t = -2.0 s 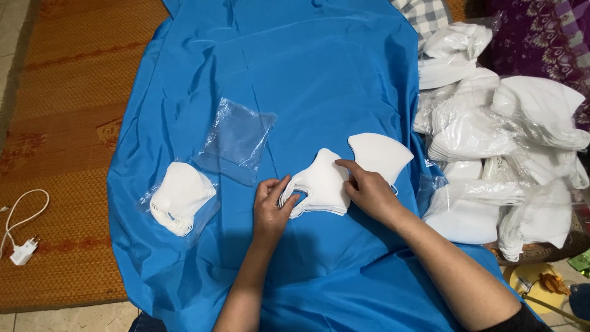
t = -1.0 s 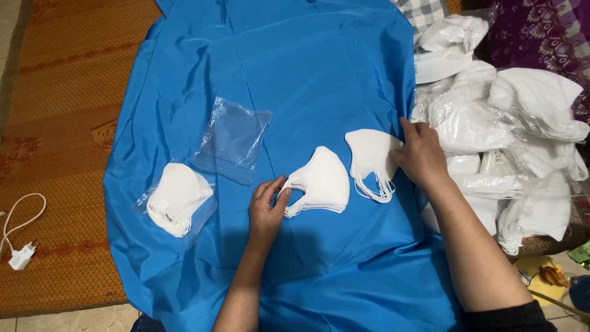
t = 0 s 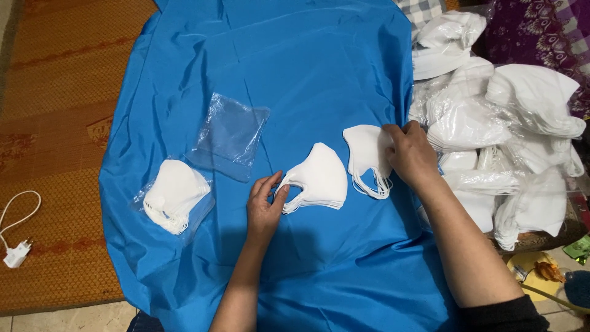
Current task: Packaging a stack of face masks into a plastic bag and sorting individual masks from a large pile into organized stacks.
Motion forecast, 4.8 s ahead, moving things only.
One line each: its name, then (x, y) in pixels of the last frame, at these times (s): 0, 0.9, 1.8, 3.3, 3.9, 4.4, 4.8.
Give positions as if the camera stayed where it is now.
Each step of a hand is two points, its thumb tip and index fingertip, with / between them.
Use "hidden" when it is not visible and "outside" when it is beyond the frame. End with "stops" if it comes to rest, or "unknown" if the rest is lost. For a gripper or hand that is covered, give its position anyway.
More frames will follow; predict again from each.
white folded face mask: (370, 149) (373, 158) (320, 175) stops
right hand: (393, 149)/(388, 128) (393, 144)/(392, 139) (344, 175)/(336, 155) (392, 151)/(390, 129) (393, 150)/(390, 127) (394, 144)/(391, 133) (398, 141)/(395, 135)

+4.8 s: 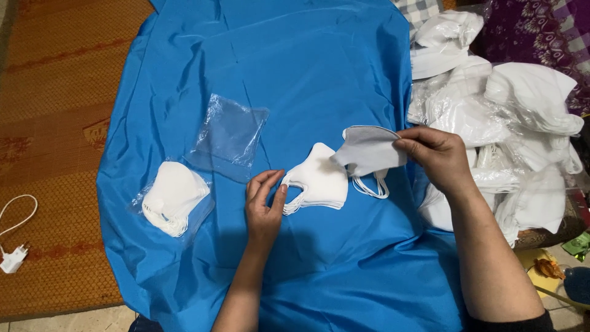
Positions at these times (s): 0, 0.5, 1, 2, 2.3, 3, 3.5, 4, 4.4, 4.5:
white folded face mask: (371, 152) (321, 167) (320, 172) (320, 174) (320, 174) (320, 174) hidden hidden hidden hidden
white folded face mask: hidden (374, 147) (374, 147) (374, 147) (370, 149) (371, 147) (324, 167) (324, 174) stops
right hand: (397, 140)/(393, 134) (346, 172)/(340, 151) (347, 174)/(338, 154) (392, 148)/(395, 120) (391, 150)/(391, 128) (395, 137)/(394, 129) (352, 171)/(346, 149) (351, 177)/(341, 157) (349, 179)/(337, 163) (349, 178)/(338, 162)

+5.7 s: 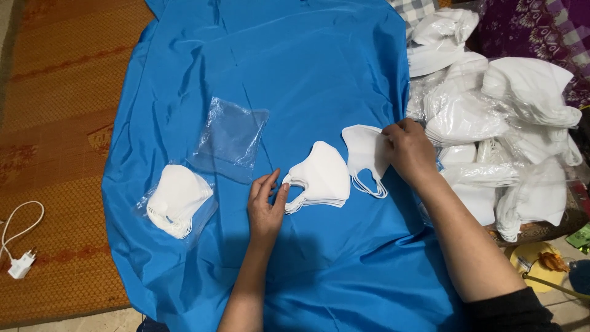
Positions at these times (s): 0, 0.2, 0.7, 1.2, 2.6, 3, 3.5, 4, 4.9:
white folded face mask: (368, 149) (367, 152) (337, 177) (325, 172) (321, 173) (321, 173) (321, 173) hidden hidden
white folded face mask: hidden (368, 140) (368, 140) (368, 140) (368, 140) (368, 140) (372, 146) (328, 163) (320, 171)
left hand: (286, 186)/(278, 170) (288, 186)/(281, 168) (317, 221)/(295, 167) (284, 188)/(275, 167) (286, 189)/(281, 172) (289, 185)/(279, 167) (299, 189)/(293, 170) (294, 195)/(280, 168) (292, 189)/(281, 169)
right hand: (390, 142)/(385, 130) (389, 139)/(388, 133) (366, 169)/(365, 161) (352, 179)/(347, 153) (350, 170)/(348, 148) (384, 147)/(382, 122) (394, 136)/(390, 132) (356, 168)/(348, 146) (343, 172)/(340, 149)

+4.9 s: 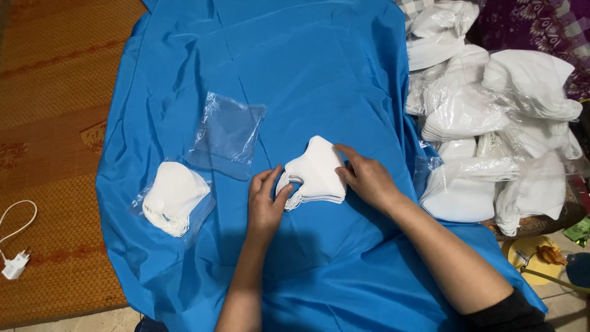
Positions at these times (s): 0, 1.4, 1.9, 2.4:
left hand: (289, 186)/(278, 166) (322, 195)/(304, 174) (330, 191)/(313, 171) (331, 191)/(314, 173)
right hand: (340, 168)/(338, 145) (329, 192)/(324, 152) (337, 195)/(334, 151) (338, 198)/(335, 150)

